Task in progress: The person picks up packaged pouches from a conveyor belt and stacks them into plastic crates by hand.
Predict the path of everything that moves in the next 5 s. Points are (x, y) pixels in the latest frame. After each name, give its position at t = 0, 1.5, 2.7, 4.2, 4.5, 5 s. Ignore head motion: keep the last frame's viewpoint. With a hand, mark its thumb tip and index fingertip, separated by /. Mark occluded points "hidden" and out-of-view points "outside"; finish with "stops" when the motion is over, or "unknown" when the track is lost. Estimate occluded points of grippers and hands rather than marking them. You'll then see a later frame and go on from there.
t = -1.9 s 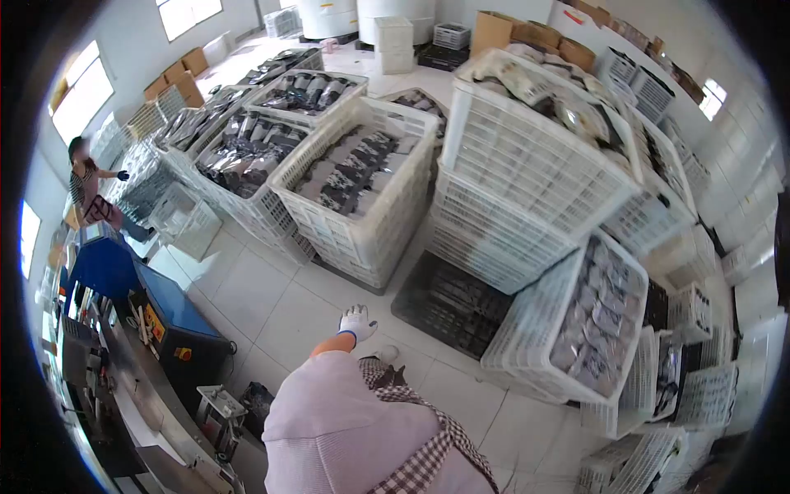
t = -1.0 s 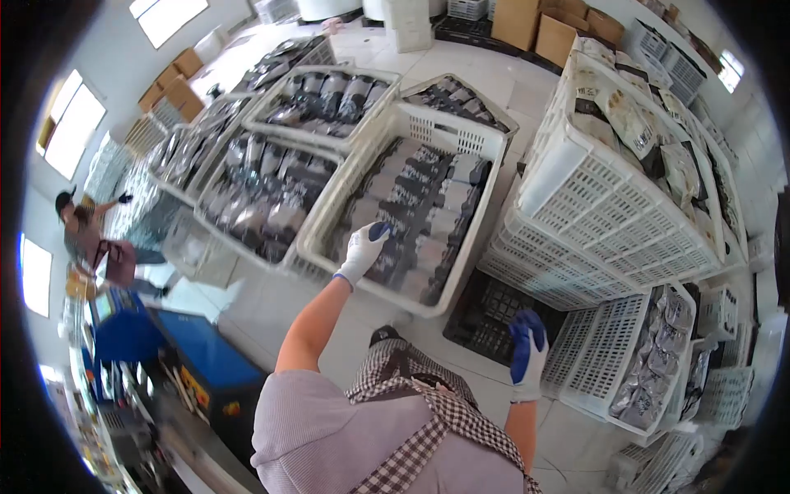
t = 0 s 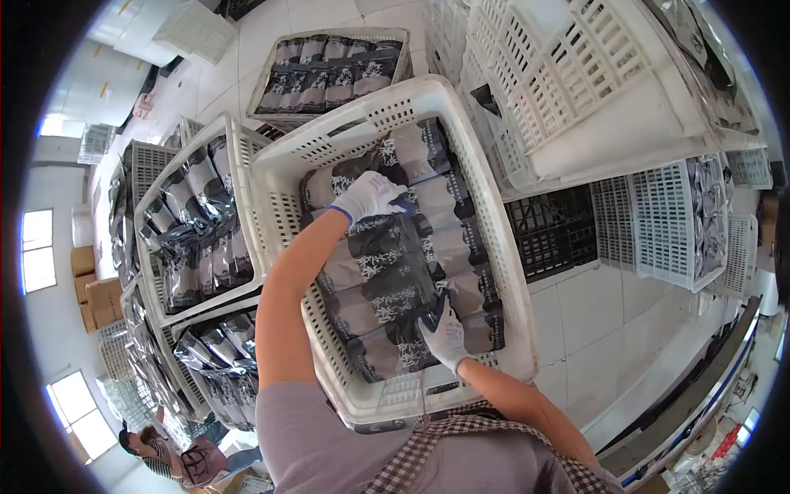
black and grey pouch: hidden hidden (706, 458) (687, 464) (699, 467) (699, 467)
black and grey pouch: hidden hidden (717, 453) (709, 452) (714, 444) (715, 432)
black and grey pouch: hidden hidden (720, 443) hidden hidden (733, 428)
black and grey pouch: hidden hidden (701, 369) (723, 354) stops
black and grey pouch: hidden hidden (712, 381) (732, 361) stops
left hand: (401, 215)/(398, 190) (673, 463)/(684, 459) (710, 427)/(708, 429) (699, 416)/(693, 425) (703, 408)/(697, 420) (713, 395)/(711, 406)
right hand: (417, 321)/(447, 295) (673, 479)/(678, 472) (696, 442)/(694, 443) (656, 467)/(650, 474) (693, 424)/(692, 419) (689, 431)/(688, 429)

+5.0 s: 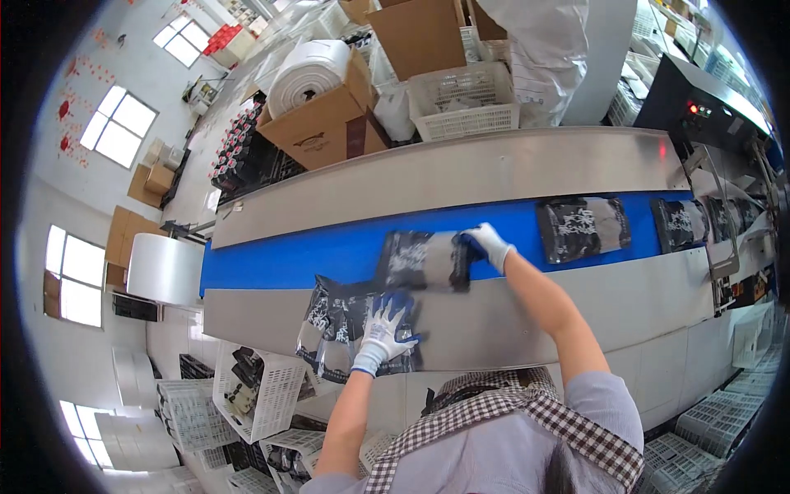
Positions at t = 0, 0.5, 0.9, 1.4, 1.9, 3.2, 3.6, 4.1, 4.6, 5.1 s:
black and grey pouch: (377, 324) (340, 310) (323, 302) (326, 263) (327, 264) (327, 264) (327, 264) (327, 264) (327, 264) hidden
black and grey pouch: (339, 333) (339, 333) (339, 333) (344, 327) (356, 315) (271, 265) (271, 265) (271, 265) (271, 265) hidden
black and grey pouch: (315, 321) (315, 321) (315, 321) (315, 321) (315, 321) (283, 312) (274, 268) (297, 252) (297, 252) hidden
left hand: (417, 340)/(410, 299) (383, 283)/(358, 268) (350, 303)/(329, 285) (342, 380)/(339, 351) (386, 362)/(368, 329) (322, 340)/(292, 340) (320, 339)/(293, 337) (323, 342)/(297, 342) (411, 461)/(395, 473) outside
right hand: (459, 232)/(457, 234) (461, 279)/(471, 275) (388, 288)/(390, 285) (397, 232)/(408, 220) (393, 339)/(400, 341) (287, 311)/(296, 307) (276, 259)/(282, 257) (324, 336)/(326, 318) (469, 380)/(442, 373) (471, 326)/(454, 320)

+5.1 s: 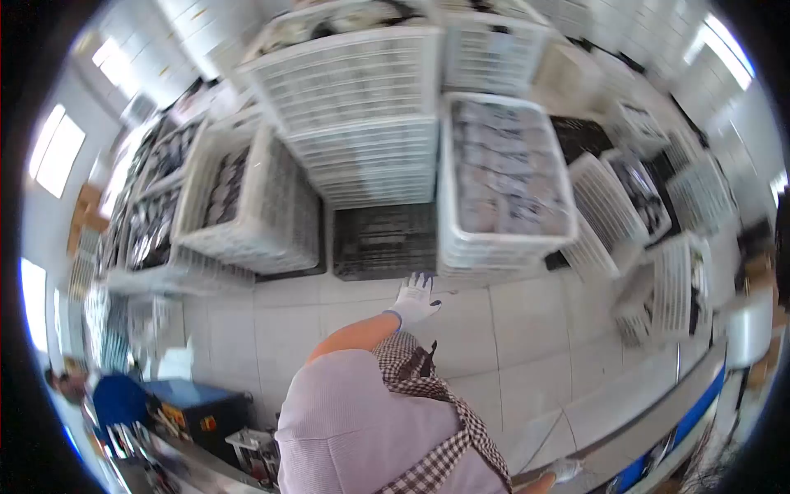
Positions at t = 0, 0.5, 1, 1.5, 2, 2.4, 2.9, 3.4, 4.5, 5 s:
black and grey pouch: hidden hidden (254, 144) (254, 144) (254, 144) (252, 142) (218, 130) (226, 206) outside outside
black and grey pouch: hidden hidden (250, 161) (250, 161) (250, 161) (261, 162) (229, 149) (241, 255) outside outside
black and grey pouch: hidden hidden hidden hidden hidden hidden hidden hidden (582, 394) outside
black and grey pouch: hidden hidden hidden hidden (236, 203) (232, 202) (214, 186) (185, 165) (566, 388) outside
black and grey pouch: hidden hidden hidden hidden (238, 228) (240, 223) (220, 209) hidden (517, 355) (608, 484)
left hand: (438, 305)/(427, 275) (272, 250)/(263, 234) (198, 253)/(185, 248) (217, 208)/(215, 217) (224, 205)/(224, 212) (226, 177)/(226, 186) (208, 177)/(211, 179) (183, 156)/(191, 153) (577, 370)/(578, 370) (656, 482)/(648, 487)
right hand: (568, 460)/(580, 460) (399, 339)/(417, 338) (361, 272)/(373, 268) (214, 185)/(220, 171) (227, 182)/(228, 161) (237, 162)/(238, 153) (228, 129)/(230, 123) (247, 248)/(257, 238) (519, 491)/outside outside

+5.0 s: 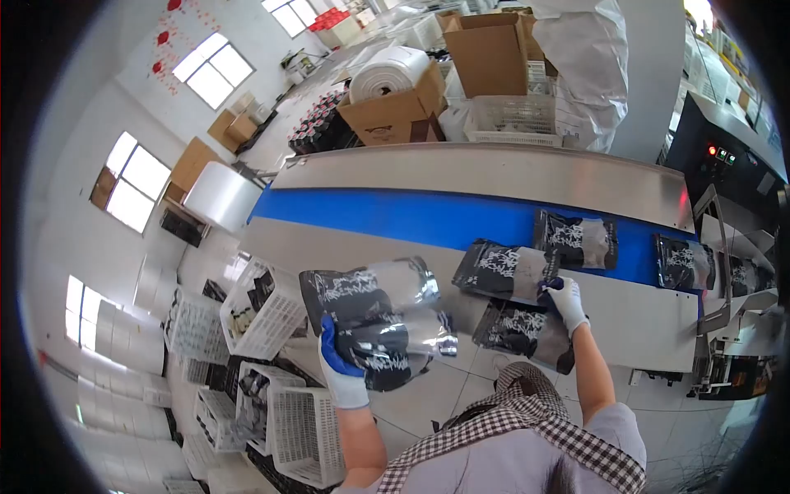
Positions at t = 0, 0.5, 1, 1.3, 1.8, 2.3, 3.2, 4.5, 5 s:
black and grey pouch: (506, 272) (461, 208) (426, 184) stops
black and grey pouch: (523, 335) (523, 335) (523, 335) (523, 335) (523, 335) (523, 335) (523, 335) (523, 335) (548, 335)
black and grey pouch: (364, 282) (359, 245) (360, 212) (335, 192) (346, 184) (322, 174) (342, 186) stops
black and grey pouch: (374, 303) (387, 266) (390, 252) (388, 255) (370, 250) (348, 243) (360, 206) (401, 208) (401, 208)
black and grey pouch: (393, 348) (392, 307) (380, 296) (377, 296) (364, 293) (364, 293) (316, 253) (260, 187) (260, 187)
left hand: (326, 321)/(339, 303) (344, 283)/(352, 281) (356, 253)/(357, 251) (359, 248)/(360, 248) (342, 251)/(344, 250) (324, 250)/(324, 251) (341, 288)/(333, 268) (334, 263)/(322, 253) (335, 264)/(324, 256)
right hand: (544, 289)/(552, 282) (498, 233)/(507, 231) (420, 229)/(436, 218) (407, 226)/(420, 222) (430, 225)/(439, 226) (422, 229)/(440, 226) (384, 204)/(395, 202) (352, 210)/(359, 204) (586, 329)/(601, 345)

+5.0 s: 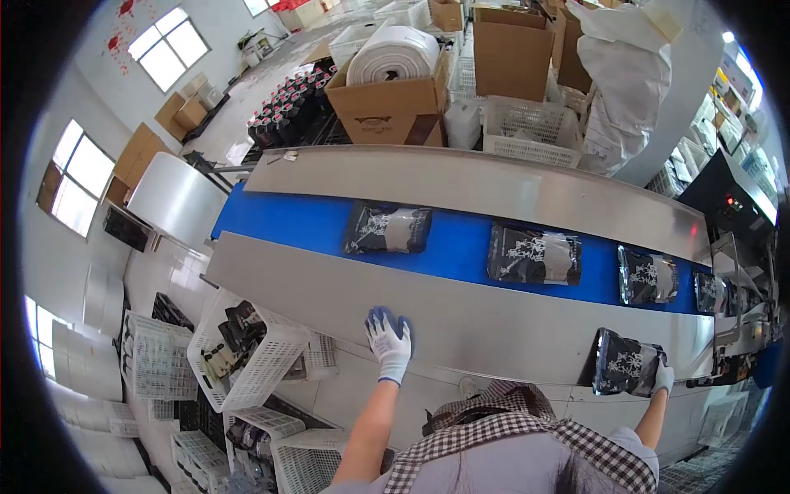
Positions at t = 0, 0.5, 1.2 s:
black and grey pouch: (627, 364) (552, 319) (403, 294)
right hand: (660, 356)/(666, 366) (596, 316)/(601, 315) (438, 281)/(444, 278)

